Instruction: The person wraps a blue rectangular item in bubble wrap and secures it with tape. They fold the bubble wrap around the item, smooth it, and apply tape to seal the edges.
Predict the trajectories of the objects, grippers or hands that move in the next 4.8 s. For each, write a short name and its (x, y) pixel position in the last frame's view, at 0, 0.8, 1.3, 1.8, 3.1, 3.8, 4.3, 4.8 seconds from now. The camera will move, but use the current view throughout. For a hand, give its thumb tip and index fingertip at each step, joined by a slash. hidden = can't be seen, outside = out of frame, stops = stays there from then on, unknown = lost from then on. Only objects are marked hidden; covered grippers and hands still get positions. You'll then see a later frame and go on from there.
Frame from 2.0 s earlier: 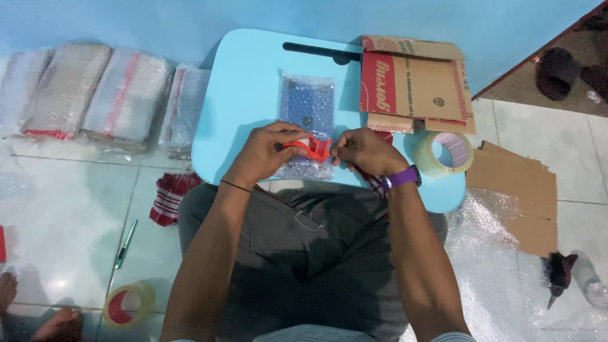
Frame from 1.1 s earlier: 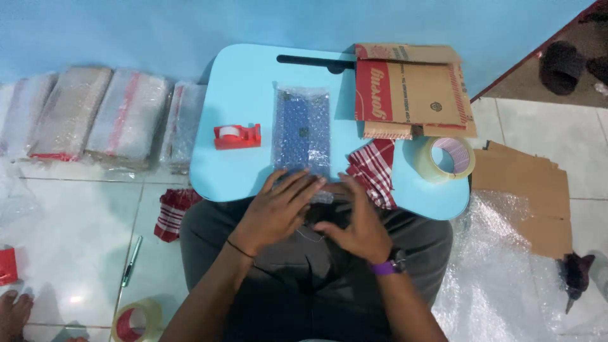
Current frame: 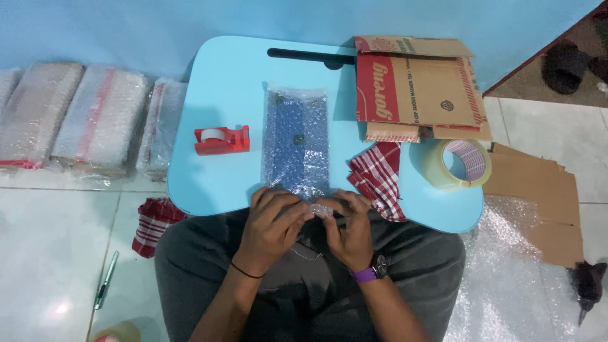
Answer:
blue rectangular item in bubble wrap: (297, 146) (294, 150) (292, 151) (290, 155) (285, 153) stops
left hand: (308, 213)/(309, 205) (310, 201)/(312, 180) (304, 193)/(303, 195) (308, 200)/(307, 195) (280, 180)/(284, 170) (266, 187)/(274, 158) (267, 189)/(273, 156) (268, 183)/(272, 157)
right hand: (324, 214)/(341, 195) (321, 197)/(347, 177) (326, 195)/(342, 175) (326, 194)/(339, 170) (314, 191)/(289, 184) (309, 195)/(291, 192) (307, 192)/(301, 189) (294, 189)/(304, 195)

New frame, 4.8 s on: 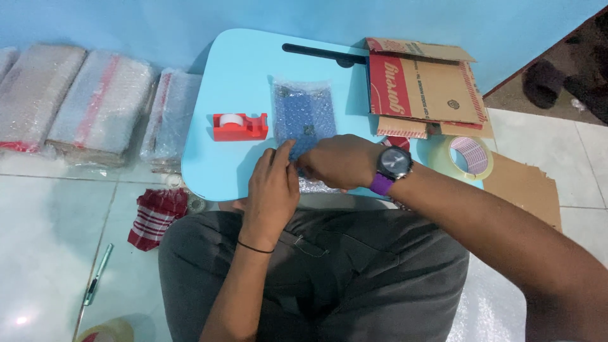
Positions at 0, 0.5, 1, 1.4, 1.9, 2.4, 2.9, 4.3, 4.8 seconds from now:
blue rectangular item in bubble wrap: (306, 133) (307, 135) (307, 139) (309, 140) (361, 138) (334, 153) (341, 127) (335, 201) (330, 194)
left hand: (289, 166)/(294, 141) (294, 162)/(296, 142) (292, 163)/(292, 145) (272, 165)/(280, 153) (252, 179)/(258, 158) (267, 139)/(273, 128) (270, 119)/(272, 118) (200, 174)/(287, 140) (316, 191)/(307, 195)
right hand: (312, 174)/(321, 181) (321, 170)/(320, 161) (333, 167)/(334, 159) (314, 195)/(305, 181) (426, 168)/(424, 144) (417, 156)/(417, 133) (422, 128)/(409, 118) (421, 148)/(397, 136) (410, 150)/(429, 120)

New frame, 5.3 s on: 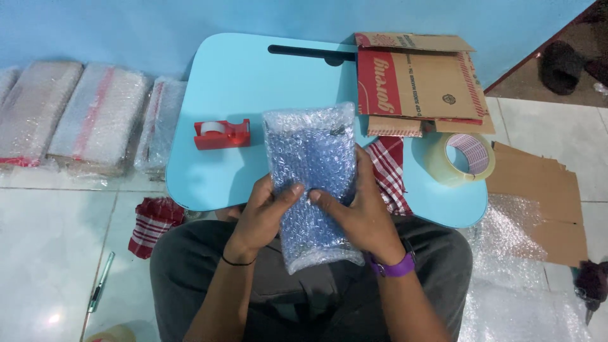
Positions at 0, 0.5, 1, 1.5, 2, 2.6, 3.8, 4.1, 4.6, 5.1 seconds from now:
blue rectangular item in bubble wrap: (313, 188) (307, 204) (279, 177) (316, 178) (316, 181) (301, 159) (295, 161) (292, 163) (289, 157) (290, 158)
left hand: (303, 175)/(287, 201) (289, 167)/(263, 201) (240, 158)/(245, 166) (240, 184)/(239, 161) (242, 172)/(247, 156) (229, 185)/(237, 157) (284, 169)/(266, 136) (287, 161)/(271, 127) (283, 152)/(273, 121) (283, 151)/(274, 125)
right hand: (306, 194)/(343, 137) (321, 190)/(331, 148) (381, 189)/(344, 153) (394, 159)/(388, 155) (409, 159)/(393, 148) (382, 168)/(371, 154) (313, 161)/(324, 134) (295, 159)/(306, 128) (298, 152)/(305, 123) (297, 152)/(307, 123)

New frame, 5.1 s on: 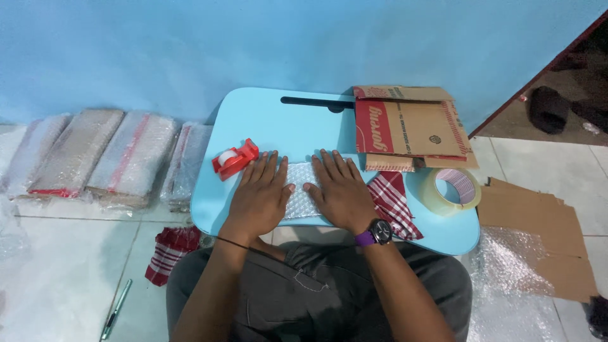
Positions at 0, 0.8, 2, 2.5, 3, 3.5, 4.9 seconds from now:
blue rectangular item in bubble wrap: (299, 190) (300, 191) (308, 201) (307, 187) (307, 196) (304, 196) (298, 185)
left hand: (293, 184)/(286, 162) (291, 186)/(284, 161) (242, 207)/(267, 184) (241, 199)/(258, 185) (248, 180)/(251, 181) (244, 192)/(245, 189) (252, 197)/(259, 183)
right hand: (305, 184)/(314, 161) (306, 188)/(314, 162) (363, 178)/(351, 161) (387, 194)/(366, 179) (363, 171)/(362, 161) (365, 192)/(368, 193) (349, 196)/(357, 182)

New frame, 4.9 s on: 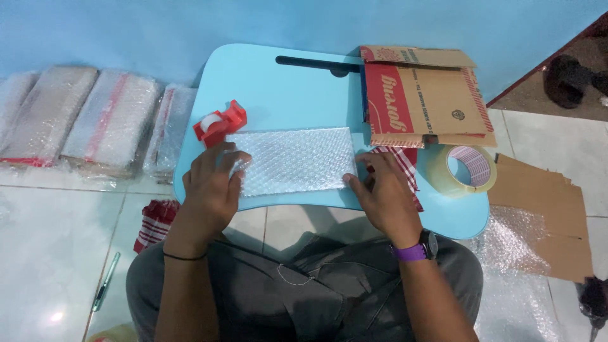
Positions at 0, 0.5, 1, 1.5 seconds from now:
blue rectangular item in bubble wrap: (292, 161) (292, 160) (298, 165) (295, 173)
left hand: (240, 173)/(248, 157) (234, 167)/(224, 160) (217, 168)/(219, 162) (238, 173)/(239, 147)
right hand: (349, 174)/(358, 159) (350, 175)/(364, 149) (374, 171)/(360, 155) (341, 177)/(347, 152)

